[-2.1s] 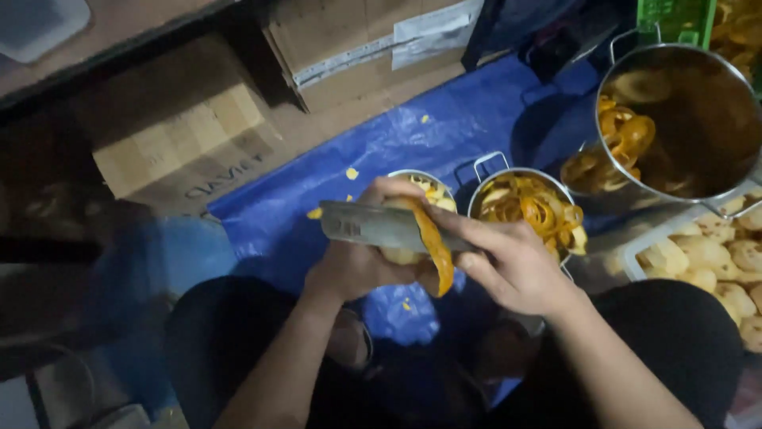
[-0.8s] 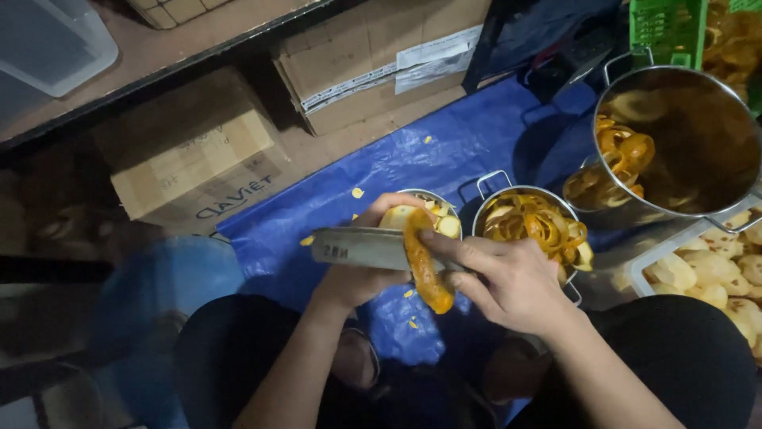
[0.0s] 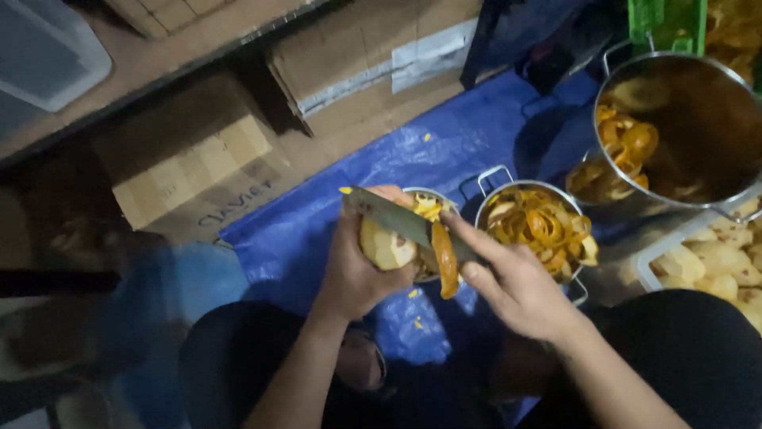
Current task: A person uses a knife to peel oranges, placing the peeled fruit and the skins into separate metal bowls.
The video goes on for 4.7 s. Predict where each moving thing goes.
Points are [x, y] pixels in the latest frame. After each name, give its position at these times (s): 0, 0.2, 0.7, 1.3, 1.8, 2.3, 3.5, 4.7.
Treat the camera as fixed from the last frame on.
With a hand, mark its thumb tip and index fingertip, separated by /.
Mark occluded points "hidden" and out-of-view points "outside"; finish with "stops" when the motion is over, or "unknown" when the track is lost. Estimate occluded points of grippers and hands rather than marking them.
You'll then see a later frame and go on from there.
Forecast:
large kitchen knife with red handle: [411, 226] [416, 177] [440, 211] [461, 214] [413, 230] [396, 235] [393, 228] [398, 214]
partly peeled orange: [388, 238] [390, 218] [354, 198] [354, 196] [381, 208] [390, 213] [388, 230] [397, 223]
left hand: [428, 262]/[404, 197] [421, 244]/[387, 192] [366, 211]/[339, 173] [350, 211]/[325, 168] [402, 238]/[357, 177] [414, 251]/[371, 176] [420, 270]/[399, 192] [417, 253]/[391, 187]
right hand: [462, 259]/[443, 210] [460, 250]/[442, 203] [457, 236]/[452, 198] [489, 256]/[483, 209] [460, 262]/[442, 203] [438, 268]/[429, 205] [442, 265]/[436, 200] [445, 254]/[432, 198]

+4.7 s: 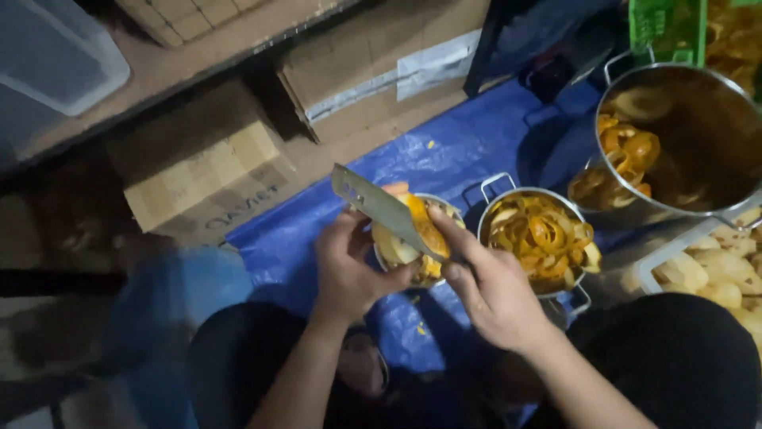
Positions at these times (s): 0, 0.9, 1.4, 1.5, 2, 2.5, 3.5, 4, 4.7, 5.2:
large kitchen knife with red handle: [402, 223] [407, 235] [403, 220] [410, 207] [410, 202] [442, 203] [560, 217] [468, 239] [427, 293] [426, 294]
partly peeled orange: [402, 231] [405, 226] [396, 231] [407, 236] [405, 229] [380, 211] [349, 205] [364, 241] [370, 252] [365, 255]
left hand: [421, 260]/[397, 196] [417, 261]/[396, 194] [421, 256]/[385, 209] [427, 260]/[392, 210] [416, 250]/[384, 201] [393, 237]/[355, 179] [338, 217]/[317, 180] [356, 259]/[332, 225] [376, 282]/[342, 243] [375, 279]/[335, 243]
right hand: [448, 262]/[436, 208] [451, 269]/[439, 216] [445, 262]/[438, 209] [443, 259]/[436, 206] [443, 250]/[433, 202] [468, 234]/[438, 204] [593, 237]/[566, 295] [492, 263]/[478, 274] [457, 328]/[465, 264] [454, 326]/[468, 265]

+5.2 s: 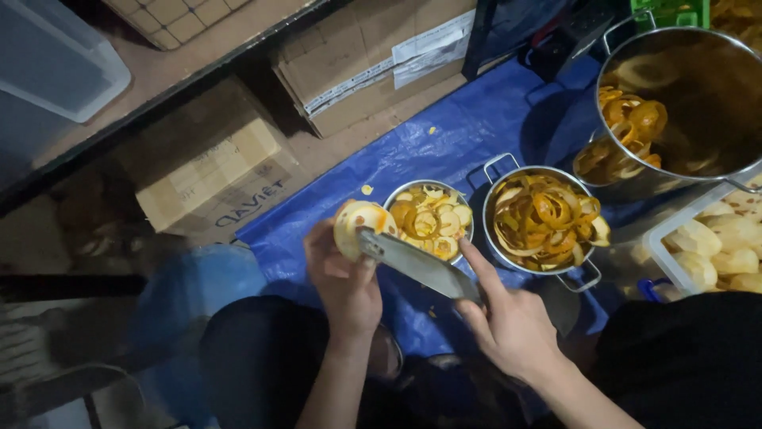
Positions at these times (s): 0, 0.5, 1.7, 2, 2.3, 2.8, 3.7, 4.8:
large kitchen knife with red handle: [429, 269] [444, 270] [455, 256] [447, 234] [466, 264] [472, 263] [485, 256] [484, 240]
partly peeled orange: [363, 231] [368, 241] [353, 227] [363, 228] [380, 236] [376, 241] [395, 249] [384, 235]
left hand: [374, 253]/[335, 222] [364, 265]/[342, 224] [366, 244]/[318, 207] [375, 249]/[335, 208] [382, 267]/[365, 214] [393, 275]/[364, 219] [414, 282]/[386, 228] [405, 263]/[367, 223]
right hand: [458, 298]/[469, 239] [473, 298]/[479, 237] [458, 251]/[464, 245] [486, 268]/[480, 216] [505, 289]/[511, 218] [513, 292]/[525, 220] [525, 290]/[536, 217] [513, 270]/[515, 209]

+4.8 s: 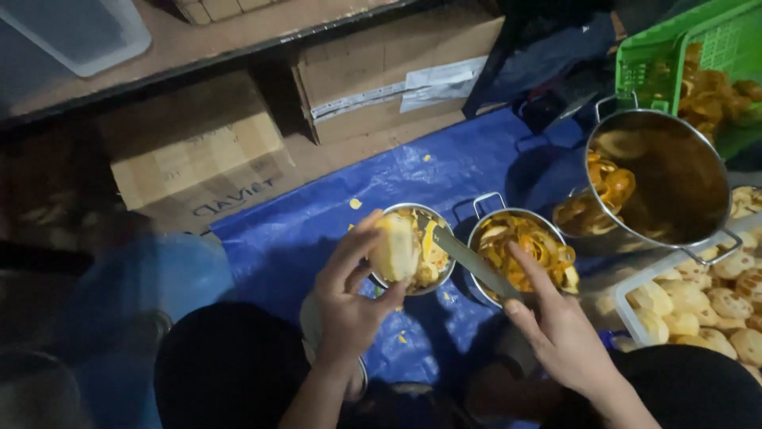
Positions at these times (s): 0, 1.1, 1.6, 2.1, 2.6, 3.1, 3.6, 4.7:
large kitchen knife with red handle: [479, 267] [466, 268] [475, 273] [484, 283] [478, 279] [467, 302] [467, 303] [478, 302]
partly peeled orange: [394, 247] [365, 245] [361, 247] [367, 255] [375, 264] [387, 264] [394, 268] [402, 270]
left hand: [409, 278]/[380, 232] [391, 272]/[351, 220] [379, 270]/[346, 221] [346, 252]/[337, 223] [391, 285]/[362, 244] [404, 310]/[373, 244] [406, 314]/[380, 249] [418, 302]/[394, 250]
right hand: [505, 300]/[511, 242] [499, 302]/[510, 235] [509, 309]/[521, 243] [485, 313]/[499, 248] [512, 320]/[528, 247] [513, 339]/[527, 255] [510, 337]/[532, 259] [518, 340]/[536, 257]

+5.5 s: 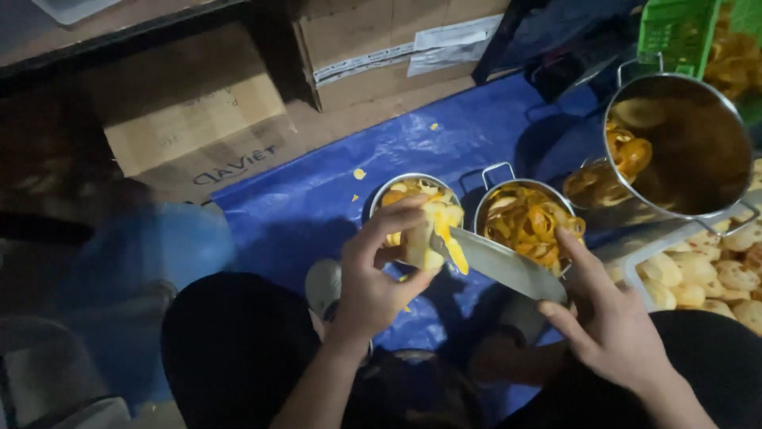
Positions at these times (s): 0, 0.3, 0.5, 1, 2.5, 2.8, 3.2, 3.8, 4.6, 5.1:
large kitchen knife with red handle: [506, 268] [499, 267] [494, 264] [494, 262] [462, 269] [461, 261] [442, 244] [448, 256] stops
partly peeled orange: [429, 235] [420, 232] [422, 236] [395, 214] [412, 224] [410, 222] [399, 214] [378, 185] [392, 200] [400, 207]
left hand: [441, 260]/[427, 220] [433, 257]/[412, 210] [440, 258]/[421, 221] [418, 239]/[370, 189] [424, 262]/[388, 201] [425, 257]/[390, 204] [416, 241]/[375, 193] [352, 196]/[357, 160] [391, 225]/[365, 178] [402, 237]/[377, 185]
right hand: [545, 306]/[563, 232] [535, 305]/[551, 226] [529, 302]/[542, 224] [528, 298]/[538, 221] [491, 308]/[518, 237] [484, 302]/[509, 232] [469, 285]/[485, 222] [460, 261]/[450, 281] [478, 296]/[498, 240] [475, 299]/[501, 239]

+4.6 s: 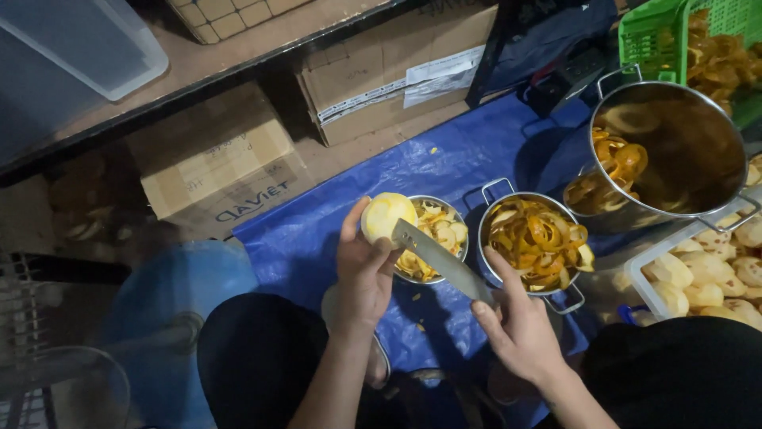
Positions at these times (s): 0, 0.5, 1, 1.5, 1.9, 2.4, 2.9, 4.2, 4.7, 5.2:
large kitchen knife with red handle: [448, 266] [446, 271] [454, 267] [461, 259] [472, 265] [479, 267] [489, 263] [484, 263] [500, 265] [498, 272]
partly peeled orange: [388, 220] [395, 226] [387, 227] [404, 238] [403, 231] [414, 239] [428, 258] [417, 233] [425, 242] [433, 254]
left hand: [387, 242]/[364, 203] [398, 252]/[375, 208] [395, 247]/[368, 206] [408, 255]/[384, 206] [419, 254]/[385, 211] [426, 270]/[403, 219] [426, 283]/[419, 229] [426, 262]/[407, 209] [431, 272]/[422, 218] [437, 284]/[437, 231]
right hand: [474, 303]/[490, 250] [472, 306]/[493, 249] [484, 301]/[510, 240] [492, 287]/[504, 218] [510, 294]/[518, 228] [518, 294]/[528, 226] [533, 281]/[530, 210] [521, 283]/[530, 216] [542, 284]/[542, 213] [541, 286]/[535, 213]

